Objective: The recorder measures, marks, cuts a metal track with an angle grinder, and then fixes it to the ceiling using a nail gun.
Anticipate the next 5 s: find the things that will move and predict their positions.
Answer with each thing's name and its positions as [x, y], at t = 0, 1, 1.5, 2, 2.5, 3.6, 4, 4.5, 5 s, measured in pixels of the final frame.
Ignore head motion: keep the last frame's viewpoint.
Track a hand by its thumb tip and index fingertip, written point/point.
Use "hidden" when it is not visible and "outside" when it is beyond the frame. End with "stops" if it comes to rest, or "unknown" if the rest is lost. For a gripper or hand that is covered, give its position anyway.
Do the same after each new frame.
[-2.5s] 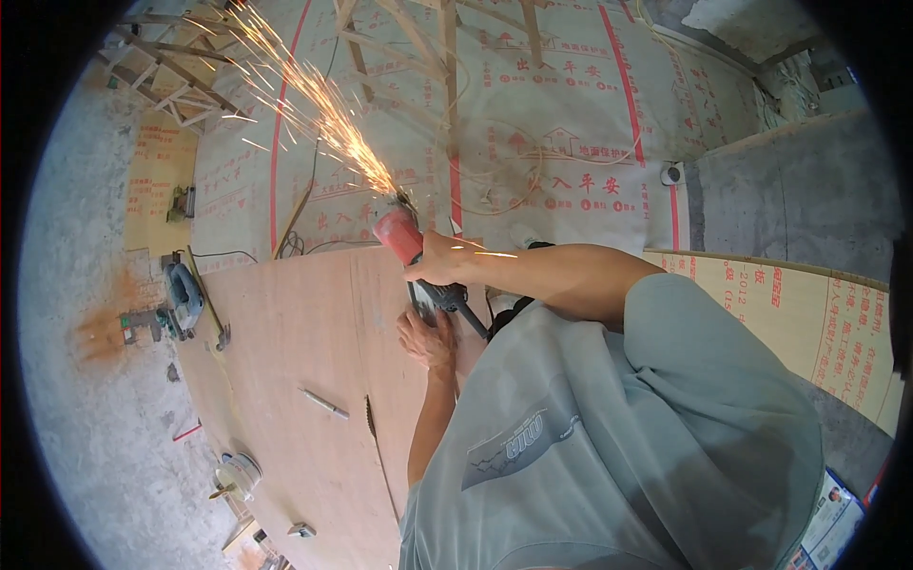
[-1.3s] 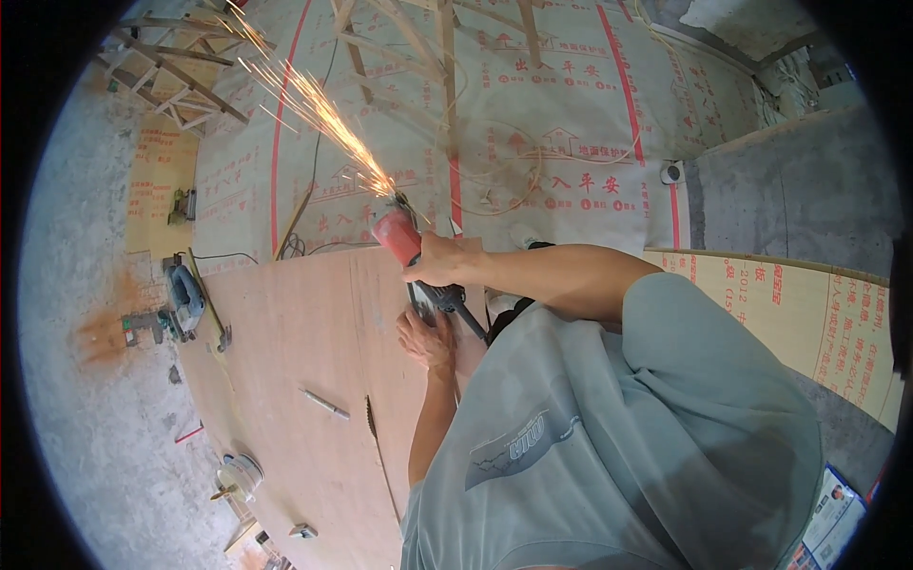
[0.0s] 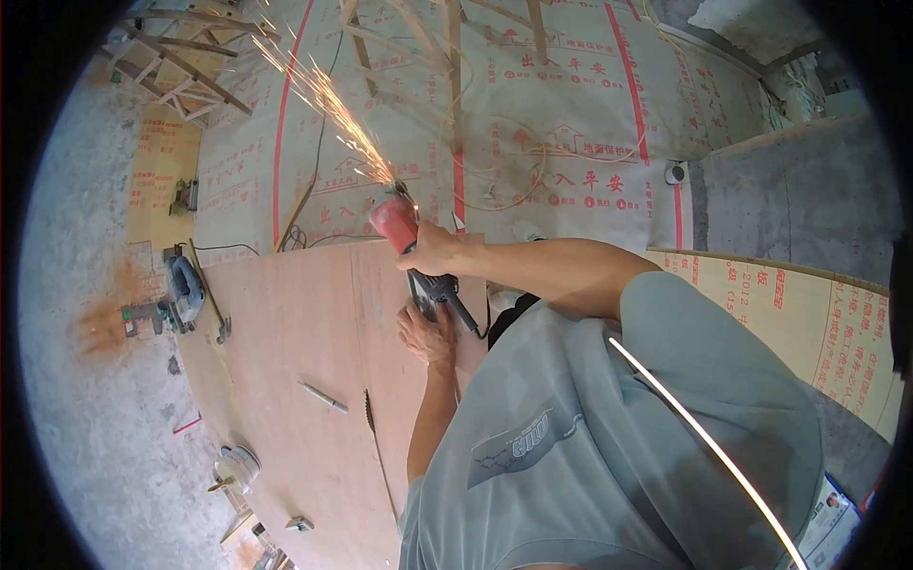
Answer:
red and black angle grinder: [409, 242] [473, 205] [467, 195] [462, 174] [452, 157] [458, 169] [442, 192] [460, 155] [450, 174]
long silver metal track: [427, 311] [427, 310] [433, 346] [435, 351] [431, 350] stops
left hand: [441, 304]/[410, 299] [439, 309]/[411, 301] [445, 312]/[415, 303] [446, 314]/[415, 303] [443, 313]/[415, 304] [424, 313]/[407, 306] stops
right hand: [401, 271]/[424, 245] [475, 215]/[465, 213] [469, 196]/[466, 207] [465, 173]/[464, 186] [449, 153]/[450, 169] [460, 166]/[460, 183] [444, 191]/[442, 207] [458, 148]/[456, 170] [451, 169]/[445, 191]

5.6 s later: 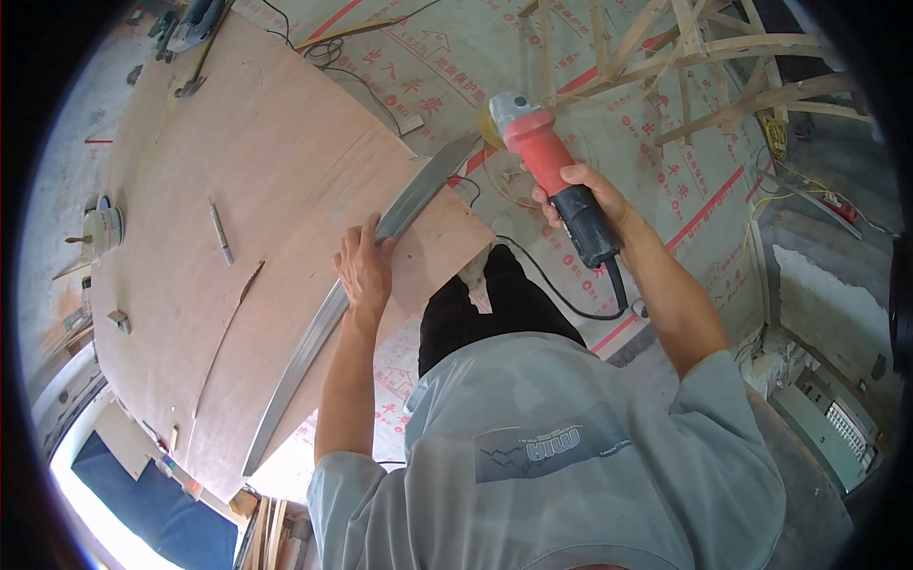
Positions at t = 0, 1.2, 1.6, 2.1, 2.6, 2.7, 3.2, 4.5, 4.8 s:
red and black angle grinder: [553, 172] hidden [552, 169] [561, 169] [573, 161] [562, 165] [587, 153] [570, 230] [572, 224]
long silver metal track: [347, 285] [352, 291] [354, 289] [352, 290] [352, 288] [351, 287] [355, 290] [376, 295] [373, 299]
left hand: [392, 245]/[377, 216] [396, 246]/[385, 220] [395, 247]/[385, 220] [395, 247]/[384, 220] [391, 247]/[383, 221] [391, 247]/[383, 221] [389, 254]/[389, 227] [419, 272]/[417, 252] [542, 339]/[536, 307]

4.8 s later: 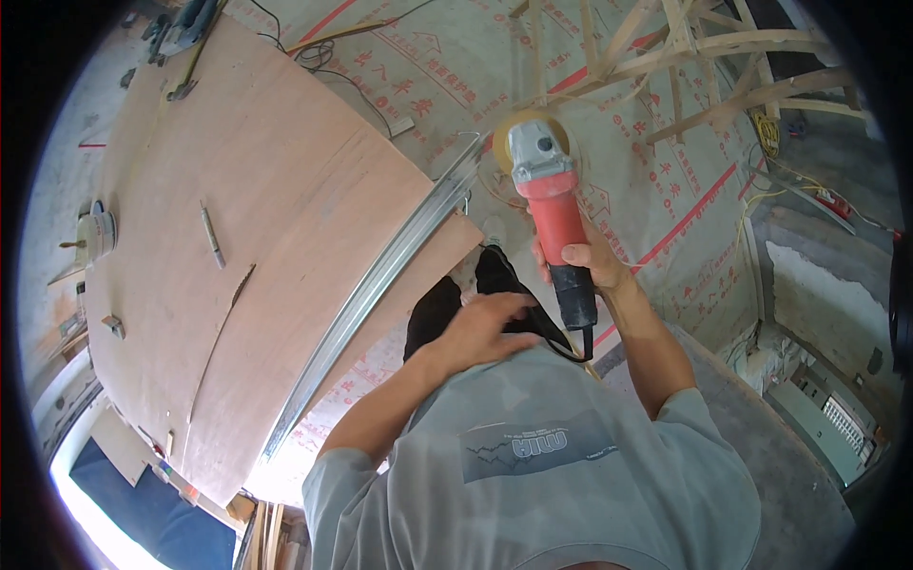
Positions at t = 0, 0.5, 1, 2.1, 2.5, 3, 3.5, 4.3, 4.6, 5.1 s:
red and black angle grinder: [558, 222] [556, 175] [526, 82] [250, 107] [241, 118] stops
long silver metal track: [365, 296] [365, 296] [354, 326] [325, 341] [304, 358] [302, 338] stops
white and grey marker pen: [211, 234] [211, 234] [211, 234] [211, 234] [215, 233] [273, 330] [458, 521] [530, 418] [496, 444] [298, 226]
left hand: [531, 338]/[524, 306] [577, 311]/[561, 287] [391, 301]/[363, 278] [353, 314]/[332, 295] [351, 330]/[320, 311] [290, 313]/[301, 320] [337, 367]/[380, 371] [457, 401]/[465, 407] [457, 405]/[458, 420] [311, 337]/[285, 323]
right hand: [565, 252]/[540, 232] [571, 209]/[540, 178] [531, 113]/[525, 35] [265, 115]/[251, 87] [238, 216]/[232, 219] [307, 304]/[298, 298] [495, 434]/[465, 390] [531, 400]/[527, 388] [504, 432]/[504, 425] [323, 233]/[324, 221]

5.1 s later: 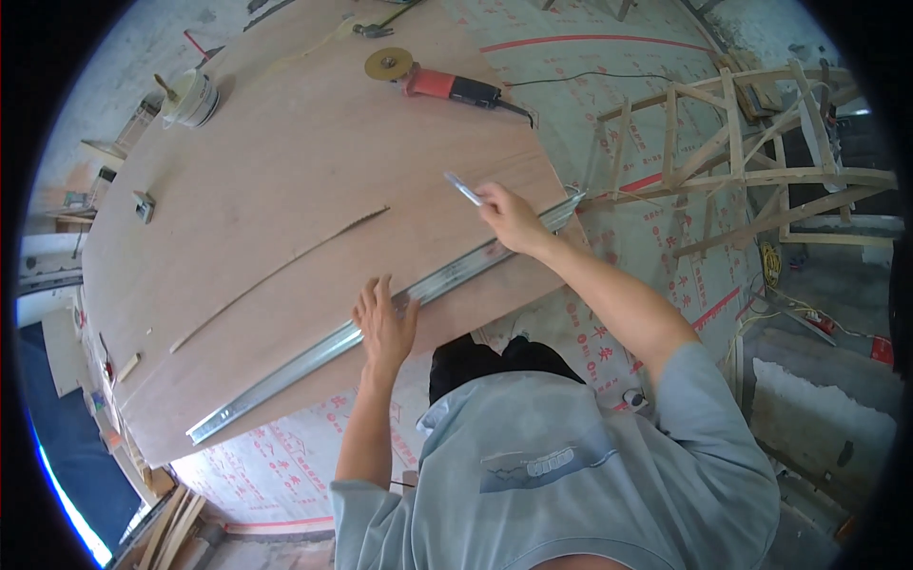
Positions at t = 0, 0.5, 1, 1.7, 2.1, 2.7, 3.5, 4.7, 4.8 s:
long silver metal track: [392, 309] [407, 306] [593, 305] [711, 280] [757, 258] [824, 218] hidden hidden hidden
white and grey marker pen: [468, 191] [416, 171] stops
left hand: [413, 301]/[392, 277] [396, 331]/[396, 305] [592, 308]/[573, 336] [722, 276]/[711, 284] [761, 268]/[756, 264] [828, 229]/[828, 224] unknown
right hand: [481, 209]/[479, 202] [518, 281]/[526, 248] [642, 326]/[638, 327] [718, 337]/[713, 337] [749, 328]/[745, 331] [775, 261]/[774, 263] unknown

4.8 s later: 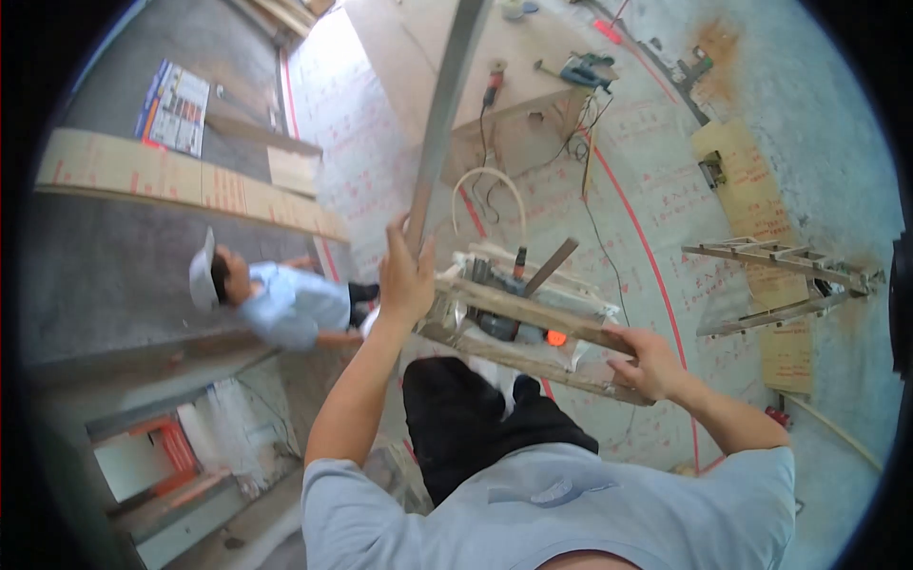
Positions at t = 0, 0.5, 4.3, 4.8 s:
long silver metal track: [421, 214] [476, 241] hidden hidden
left hand: [428, 240]/[405, 212] [451, 265]/[455, 227] unknown
right hand: [612, 368]/[608, 330] [635, 368]/[623, 337] unknown

